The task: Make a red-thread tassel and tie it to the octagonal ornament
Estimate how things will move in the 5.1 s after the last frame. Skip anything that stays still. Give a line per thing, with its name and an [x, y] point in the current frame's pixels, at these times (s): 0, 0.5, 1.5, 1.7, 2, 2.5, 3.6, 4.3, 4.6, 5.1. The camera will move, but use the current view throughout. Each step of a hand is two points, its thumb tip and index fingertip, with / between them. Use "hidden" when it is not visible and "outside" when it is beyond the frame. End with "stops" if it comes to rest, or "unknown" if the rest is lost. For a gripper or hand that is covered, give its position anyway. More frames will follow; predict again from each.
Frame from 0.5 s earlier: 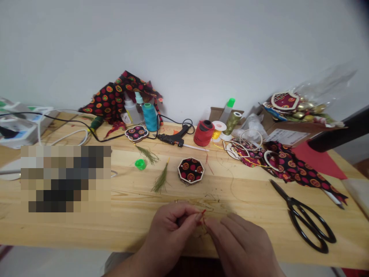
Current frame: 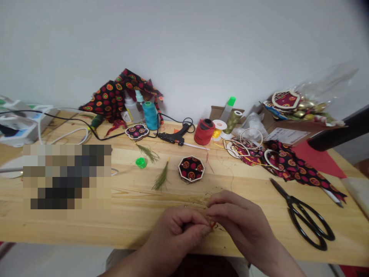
small red thread tassel with gold tie: [212, 225] [207, 218] [207, 214] [207, 213] [208, 212] [207, 213] [204, 212] [204, 211] [202, 210] [201, 213]
left hand: [208, 226]/[212, 242] [204, 220]/[206, 233] [206, 216]/[210, 224] [206, 214]/[211, 222] [207, 215]/[215, 212] [204, 214]/[209, 221] [201, 212]/[206, 220] [201, 212]/[203, 222] [199, 210]/[200, 220] [199, 211]/[200, 219]
right hand: [214, 213]/[204, 219] [208, 214]/[206, 220] [211, 210]/[212, 222] [211, 209]/[213, 221] [213, 208]/[212, 220] [210, 209]/[208, 218] [212, 229]/[199, 223] [210, 217]/[206, 224] [205, 221]/[199, 227] [203, 225]/[196, 231]

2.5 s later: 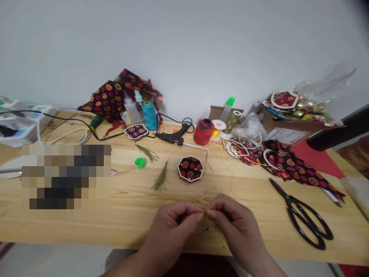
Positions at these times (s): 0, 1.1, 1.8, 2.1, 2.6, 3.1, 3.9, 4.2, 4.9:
small red thread tassel with gold tie: [205, 212] [203, 211] [203, 210] [201, 210] [200, 212] [198, 213] [202, 209] [199, 211] [197, 210]
left hand: [203, 214]/[208, 221] [200, 212]/[205, 219] [200, 212]/[202, 222] [198, 210]/[199, 220] [198, 211]/[199, 219] [197, 210]/[197, 219] [197, 207]/[199, 217] stops
right hand: [208, 209]/[207, 217] [210, 229]/[198, 223] [208, 217]/[205, 224] [203, 221]/[198, 226] [202, 225]/[195, 231] [206, 224]/[197, 231] [206, 217]/[202, 221] [205, 224]/[195, 225] [203, 224]/[196, 233]

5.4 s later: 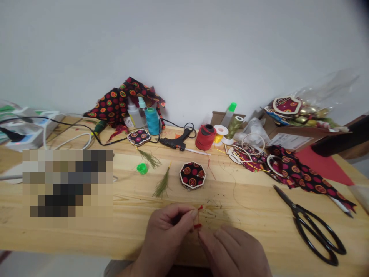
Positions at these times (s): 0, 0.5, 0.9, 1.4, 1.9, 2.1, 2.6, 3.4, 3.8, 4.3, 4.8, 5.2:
small red thread tassel with gold tie: [198, 218] [196, 217] [208, 228] [208, 221] [208, 225] [207, 231] [205, 218] [204, 217] [201, 216] [203, 218] [203, 217] [199, 214]
left hand: [197, 211]/[200, 217] [198, 206]/[200, 215] [210, 230]/[214, 248] [205, 220]/[203, 237] [205, 225]/[200, 245] [208, 229]/[202, 248] [205, 216]/[209, 230] [205, 214]/[200, 229] [203, 213]/[198, 227] [204, 214]/[201, 226] [204, 217]/[202, 226] [201, 211]/[197, 223]
right hand: [210, 234]/[199, 236] [206, 240]/[194, 239] [214, 223]/[207, 230] [210, 216]/[209, 228] [210, 211]/[209, 225] [210, 209]/[208, 220] [212, 212]/[208, 221] [215, 221]/[207, 217] [228, 217]/[222, 212] [210, 223]/[208, 232] [208, 219]/[209, 230] [220, 212]/[216, 210]

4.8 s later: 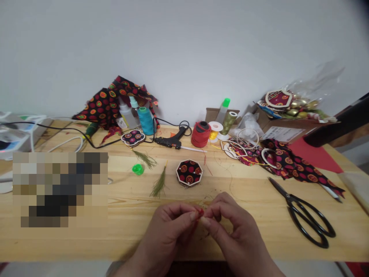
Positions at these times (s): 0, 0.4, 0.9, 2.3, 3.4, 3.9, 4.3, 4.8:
small red thread tassel with gold tie: [199, 213] [196, 211] [199, 212] [205, 221] [206, 226] [202, 213] stops
left hand: [201, 213]/[200, 222] [197, 208]/[194, 219] [200, 212]/[199, 220] [202, 223]/[211, 231] [203, 224]/[213, 233] [201, 212]/[201, 218] [202, 210]/[202, 218] [202, 214]/[205, 220]
right hand: [205, 215]/[206, 225] [216, 207]/[212, 206] [205, 214]/[202, 222] [213, 220]/[211, 235] [210, 223]/[212, 233] [217, 199]/[211, 202] [207, 213]/[204, 214] [213, 216]/[204, 221]

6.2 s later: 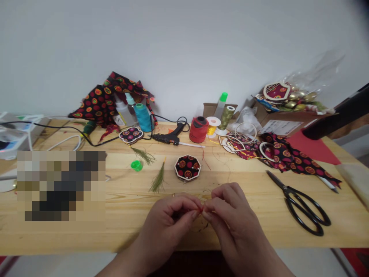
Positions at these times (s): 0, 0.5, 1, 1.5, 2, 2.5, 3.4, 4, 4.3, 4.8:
small red thread tassel with gold tie: [201, 209] [201, 210] [202, 212] [202, 213] [203, 216] [201, 214] [201, 216] [201, 216] [201, 213] [195, 175]
left hand: [197, 211]/[205, 217] [199, 211]/[207, 218] [200, 212]/[207, 220] [201, 214]/[207, 222] [198, 218]/[207, 225] [199, 214]/[206, 224] [198, 217]/[207, 228] [198, 216]/[206, 229] [197, 213]/[207, 226] [194, 175]/[198, 184]
right hand: [211, 207]/[207, 221] [211, 208]/[208, 223] [212, 210]/[209, 225] [212, 210]/[210, 225] [212, 212]/[212, 229] [210, 210]/[209, 226] [214, 212]/[200, 222] [212, 212]/[201, 223] [210, 210]/[205, 223] [200, 172]/[199, 182]

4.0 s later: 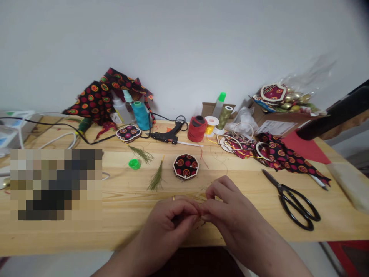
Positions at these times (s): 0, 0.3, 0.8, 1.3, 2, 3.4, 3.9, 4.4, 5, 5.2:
small red thread tassel with gold tie: [199, 213] [199, 211] [193, 173] [188, 169] [189, 170] [194, 184] [193, 182] [192, 181] [193, 184] [194, 183]
left hand: [196, 214]/[205, 226] [196, 210]/[205, 223] [193, 173]/[197, 183] [189, 169]/[191, 176] [190, 170]/[192, 176] [194, 184]/[194, 190] [195, 182]/[195, 189] [194, 181]/[193, 188] [199, 180]/[196, 190] [197, 181]/[195, 189]
right hand: [210, 209]/[200, 220] [208, 207]/[204, 220] [198, 170]/[197, 180] [193, 165]/[191, 172] [192, 166]/[191, 175] [190, 177]/[189, 183] [192, 177]/[194, 183] [191, 175]/[188, 179] [190, 178]/[193, 185] [190, 174]/[193, 181]

